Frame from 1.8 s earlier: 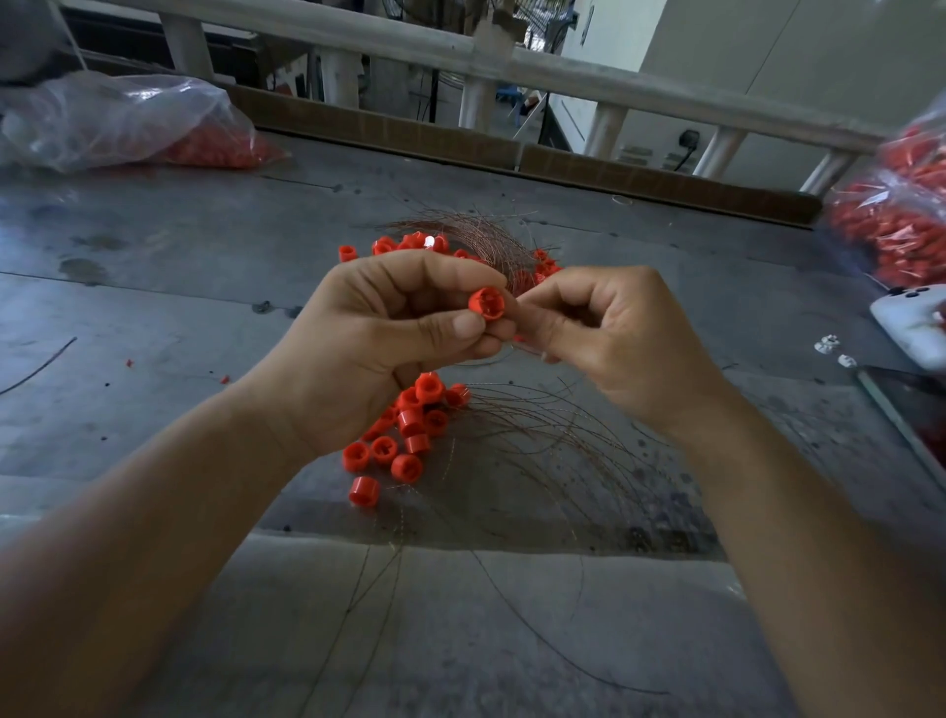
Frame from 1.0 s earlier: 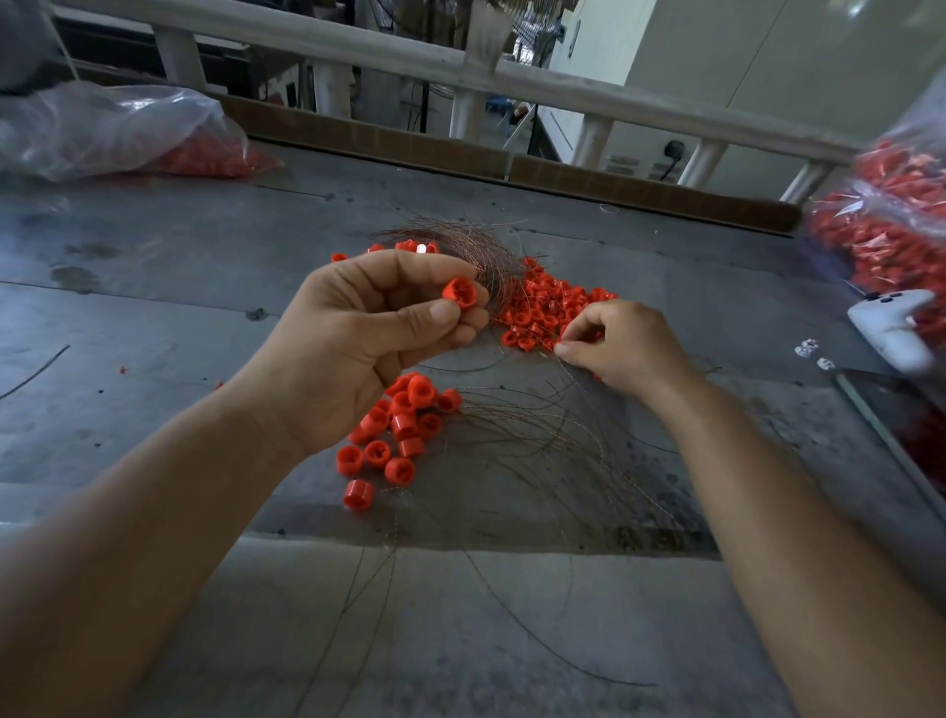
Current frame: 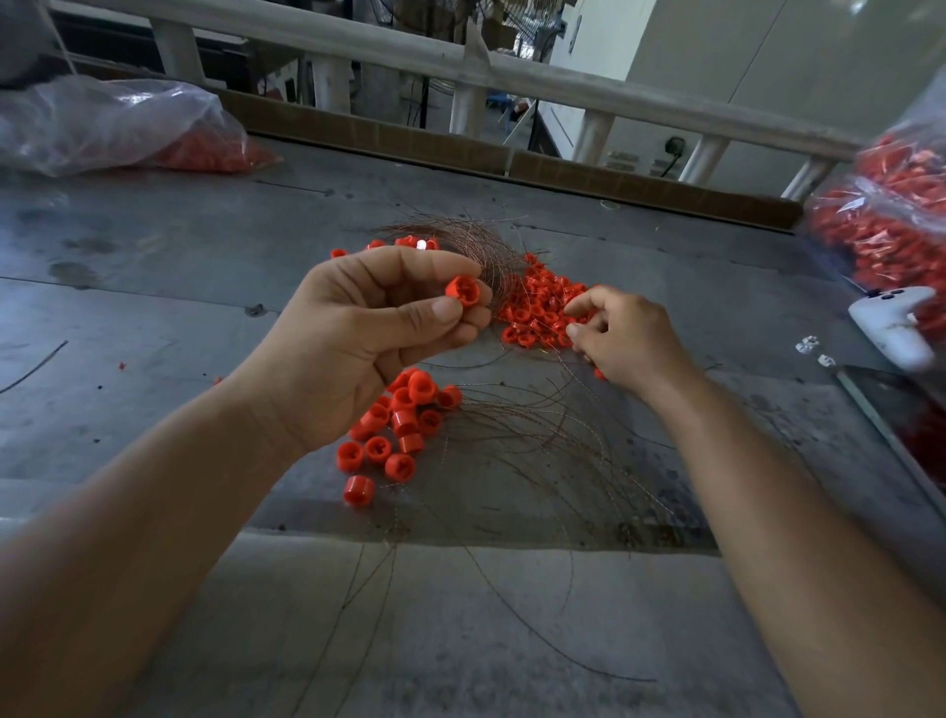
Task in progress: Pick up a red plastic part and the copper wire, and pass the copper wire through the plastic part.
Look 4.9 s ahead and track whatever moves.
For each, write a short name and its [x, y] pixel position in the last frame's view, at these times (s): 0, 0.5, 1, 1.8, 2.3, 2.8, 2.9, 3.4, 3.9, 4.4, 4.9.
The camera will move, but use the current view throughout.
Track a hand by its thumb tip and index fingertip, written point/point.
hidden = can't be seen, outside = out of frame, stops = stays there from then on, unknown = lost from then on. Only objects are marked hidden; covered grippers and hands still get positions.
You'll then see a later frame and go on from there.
red plastic cap: [464, 292] [462, 293] [466, 310] [464, 315] [464, 315] [467, 326] [469, 328] [467, 339] [472, 363] [476, 356] [462, 330]
small red plastic insert: hidden hidden [510, 295] [486, 300] [477, 313] [477, 325] [477, 327] [473, 339] hidden hidden hidden
left hand: [451, 322]/[484, 288] [453, 323]/[485, 289] [453, 336]/[489, 298] [457, 337]/[482, 312] [458, 338]/[485, 311] [459, 348]/[485, 321] [463, 350]/[485, 325] [464, 361]/[493, 336] [460, 387]/[493, 365] [491, 381]/[499, 272] [487, 372]/[503, 271]
right hand: [568, 321]/[556, 307] [579, 310]/[578, 312] [503, 308]/[497, 282] [482, 319]/[474, 284] [464, 329]/[461, 290] [462, 342]/[461, 302] [463, 344]/[463, 301] [462, 357]/[461, 315] [466, 385]/[448, 326] [452, 374]/[446, 365] [448, 373]/[460, 362]

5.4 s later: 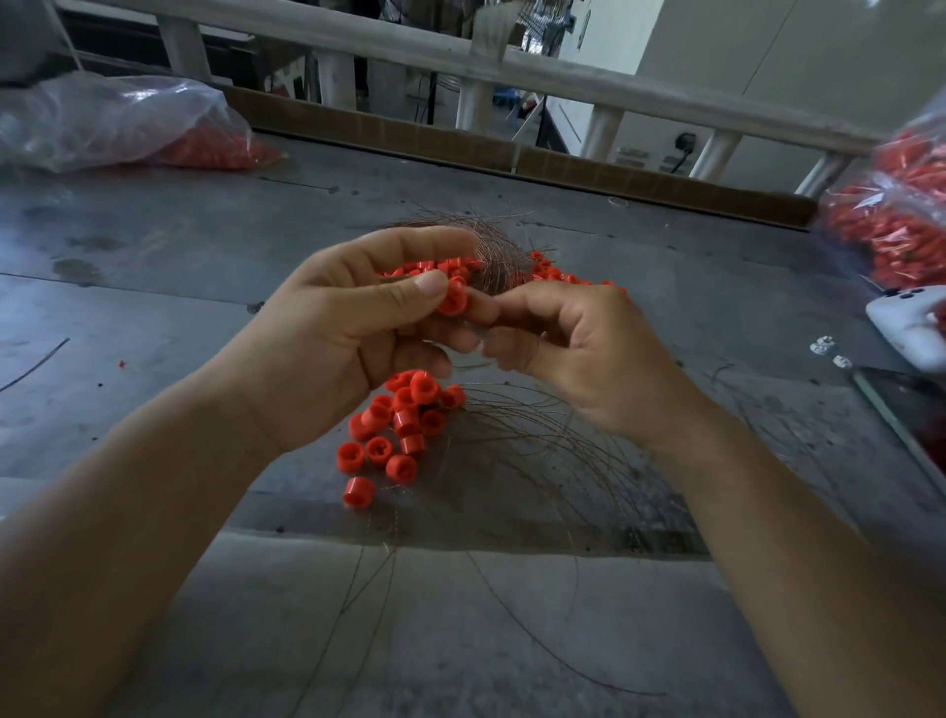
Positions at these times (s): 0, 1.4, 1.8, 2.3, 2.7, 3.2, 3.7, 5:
red plastic cap: [451, 299] [433, 422] stops
red plastic cap: hidden hidden hidden hidden hidden [404, 335] hidden [437, 309]
thin copper wire: hidden [517, 323] [519, 325] [522, 323] [527, 317] [577, 277] [550, 327] [587, 259]
left hand: [443, 294]/[482, 251] [389, 312]/[406, 245] [394, 310]/[408, 277] [381, 309]/[401, 294] [407, 342]/[423, 325] [422, 347]/[443, 324] [401, 293]/[410, 282] [442, 323]/[462, 291]
right hand: [475, 341]/[459, 320] [512, 324]/[514, 330] [514, 322]/[515, 326] [517, 320]/[518, 326] [519, 316]/[523, 325] [576, 266]/[577, 282] [546, 328]/[545, 324] [589, 257]/[572, 243]

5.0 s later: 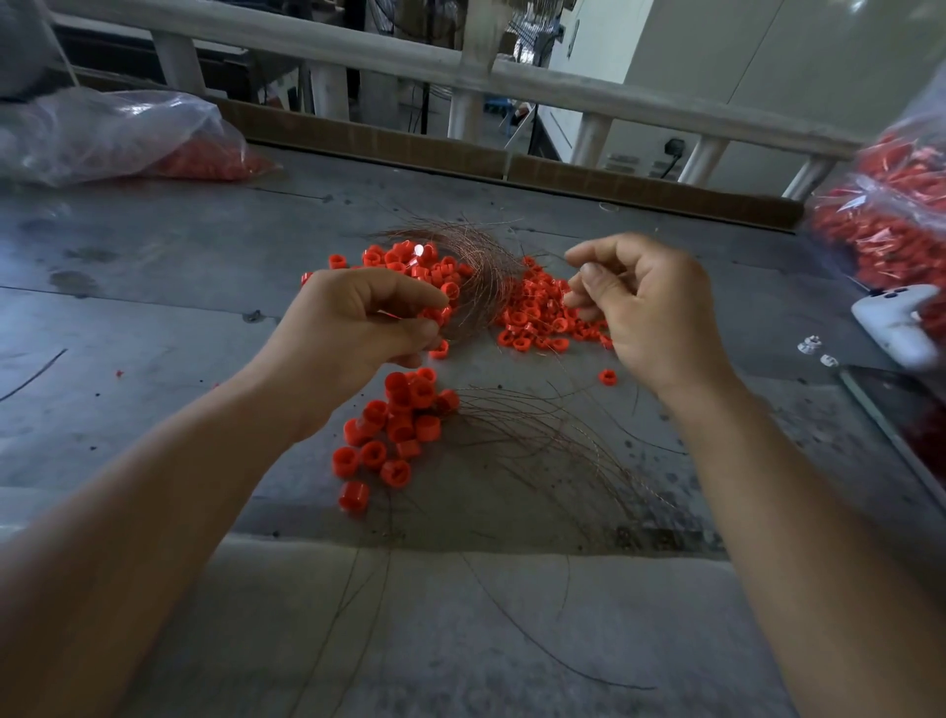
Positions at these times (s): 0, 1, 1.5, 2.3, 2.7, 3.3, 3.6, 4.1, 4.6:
red plastic cap: [430, 317] [455, 315] [459, 317] [455, 317] [471, 305] [466, 312] [477, 323] [465, 308] [467, 311]
thin copper wire: [576, 266] [499, 297] [497, 304] [481, 324] [495, 314] [492, 312] [502, 330] [576, 311] [544, 361]
left hand: [435, 330]/[453, 300] [450, 350]/[476, 314] [457, 348]/[483, 298] [467, 358]/[475, 315] [446, 334]/[486, 290] [446, 339]/[488, 304] [461, 345]/[498, 317] [452, 330]/[485, 301] [454, 334]/[487, 305]
right hand: [579, 264]/[561, 251] [498, 296]/[490, 279] [489, 301]/[492, 313] [469, 326]/[478, 339] [483, 311]/[488, 326] [494, 314]/[486, 303] [485, 348]/[500, 321] [599, 304]/[595, 311] [560, 345]/[543, 327]

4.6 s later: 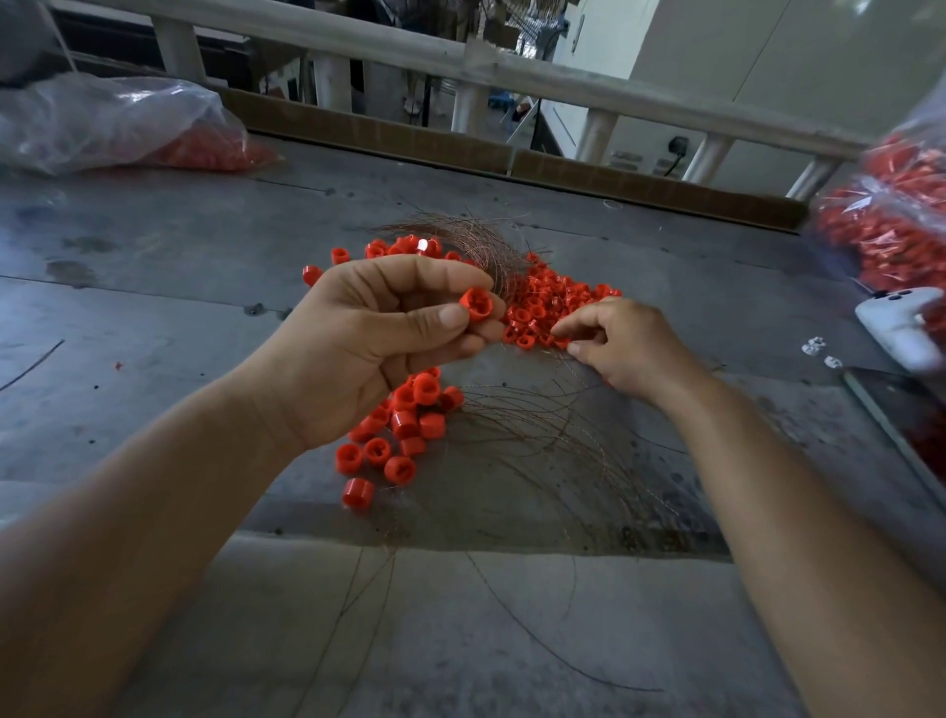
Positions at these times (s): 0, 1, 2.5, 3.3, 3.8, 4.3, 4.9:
red plastic cap: [476, 303] [474, 324] [469, 331] [477, 336] [484, 347] [485, 344] [468, 341]
thin copper wire: [553, 355] [542, 383] hidden hidden hidden hidden hidden
small red plastic insert: [562, 342] [500, 303] [453, 327] [463, 336] hidden hidden hidden
left hand: [463, 327]/[496, 298] [460, 344]/[496, 317] [461, 346]/[488, 324] [471, 350]/[503, 332] [475, 364]/[509, 327] [500, 365]/[510, 270] [471, 321]/[492, 271]
right hand: [563, 341]/[547, 323] [499, 331]/[502, 301] [466, 347]/[464, 305] [470, 344]/[469, 292] [473, 365]/[459, 304] [456, 357]/[467, 359] [464, 376]/[449, 314]

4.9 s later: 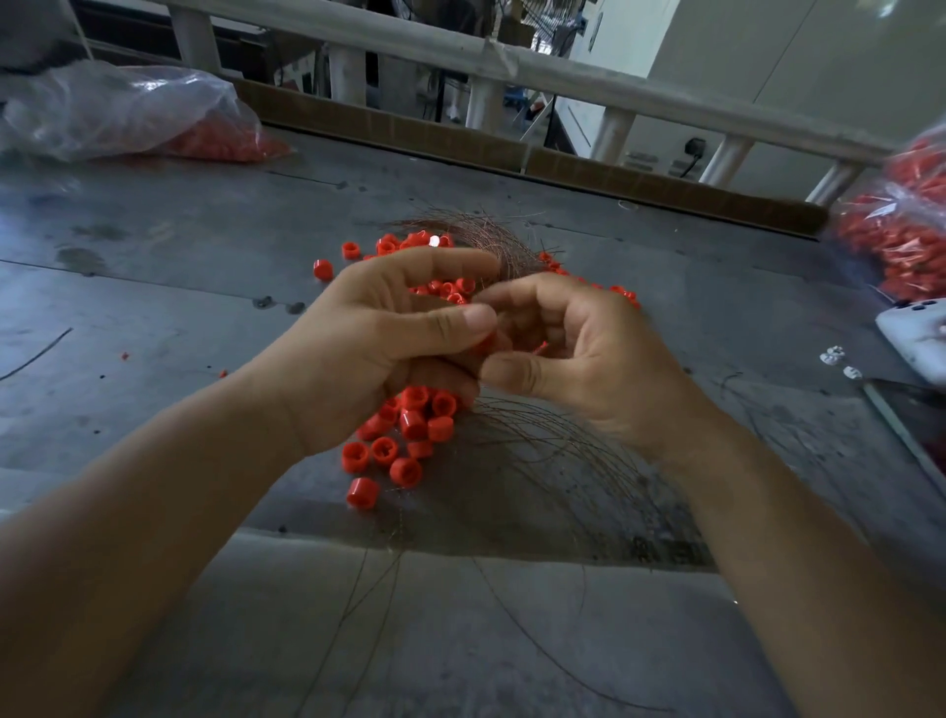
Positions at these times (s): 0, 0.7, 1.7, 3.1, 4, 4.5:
thin copper wire: hidden hidden [560, 295] [581, 265] [515, 300] [514, 288]
left hand: [486, 321]/[508, 269] [407, 273]/[406, 266] [390, 310]/[398, 279] [441, 304]/[452, 272] [466, 318]/[484, 312] [472, 340]/[493, 293]
right hand: [477, 377]/[463, 312] [480, 375]/[477, 380] [553, 289]/[558, 305] [587, 268]/[579, 244] [511, 308]/[506, 291] [502, 295]/[511, 276]

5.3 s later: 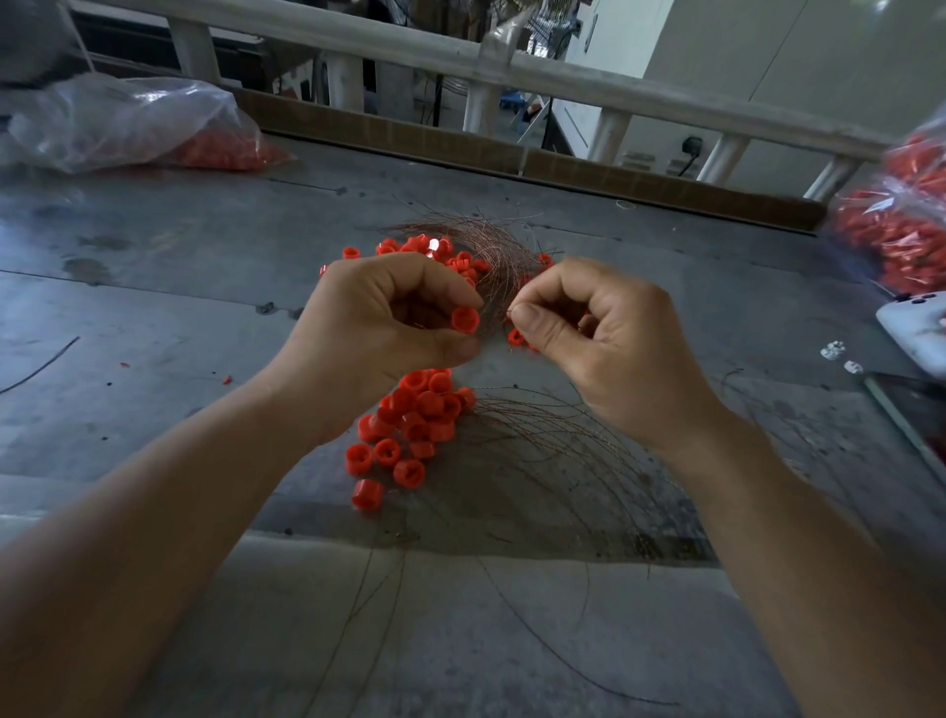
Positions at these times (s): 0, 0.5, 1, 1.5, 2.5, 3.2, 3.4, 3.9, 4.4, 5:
red plastic cap: [464, 320] [472, 324] [477, 310] [484, 311] [486, 308] [488, 313] [485, 309] [486, 307] [478, 313] [474, 320]
thin copper wire: [508, 311] [507, 316] [509, 314] [511, 312] [518, 311] [535, 304] [583, 300] [553, 369] [553, 378] [543, 386]
small red plastic insert: hidden hidden hidden hidden hidden [541, 345] [541, 345] [542, 344] [558, 289] [480, 317]
left hand: [481, 355]/[483, 304] [489, 359]/[496, 314] [473, 337]/[509, 298] [487, 343]/[522, 288] [483, 334]/[519, 285] [481, 339]/[513, 306] [476, 336]/[510, 303] [480, 336]/[511, 298] [466, 339]/[507, 303] [470, 340]/[488, 310]
right hand: [504, 307]/[504, 322] [502, 311]/[506, 325] [504, 312]/[505, 323] [506, 312]/[511, 326] [515, 307]/[524, 332] [535, 289]/[540, 311] [593, 290]/[591, 303] [542, 342]/[535, 341] [548, 296]/[544, 265] [478, 331]/[478, 290]

